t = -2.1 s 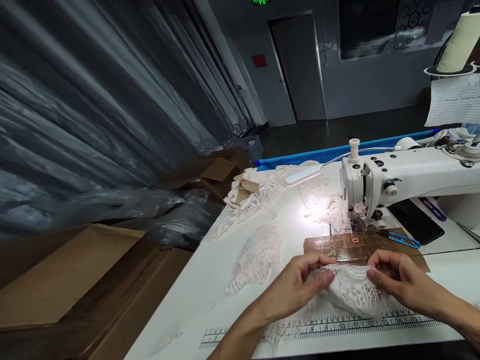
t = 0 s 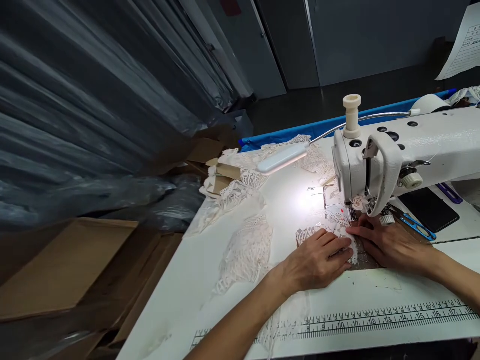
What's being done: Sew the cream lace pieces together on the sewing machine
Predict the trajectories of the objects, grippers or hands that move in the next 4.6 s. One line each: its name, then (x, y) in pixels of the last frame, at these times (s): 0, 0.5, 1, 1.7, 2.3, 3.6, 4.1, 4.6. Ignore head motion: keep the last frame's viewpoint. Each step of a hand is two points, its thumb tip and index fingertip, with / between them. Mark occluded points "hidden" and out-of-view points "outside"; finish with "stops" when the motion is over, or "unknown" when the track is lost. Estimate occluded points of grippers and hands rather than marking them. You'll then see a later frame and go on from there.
cream lace piece: (330, 243) (329, 243) (330, 241) (329, 241) (331, 242) (331, 241) (332, 231) (335, 230)
left hand: (350, 260)/(352, 253) (349, 257)/(350, 251) (343, 247)/(348, 239) (346, 249)/(351, 235) (344, 249)/(352, 237) (348, 252)/(352, 234) (350, 237)/(352, 226) (350, 229)/(354, 220)
right hand: (365, 238)/(348, 230) (371, 248)/(351, 245) (369, 254)/(348, 256) (369, 254)/(349, 253) (373, 245)/(361, 250) (370, 256)/(347, 254) (376, 240)/(364, 242) unknown

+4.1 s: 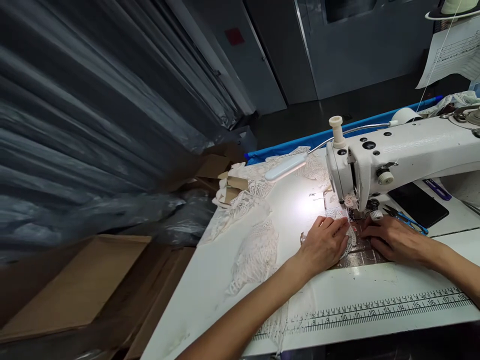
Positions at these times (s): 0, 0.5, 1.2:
left hand: (348, 236)/(350, 226) (347, 228)/(351, 220) (345, 226)/(348, 223)

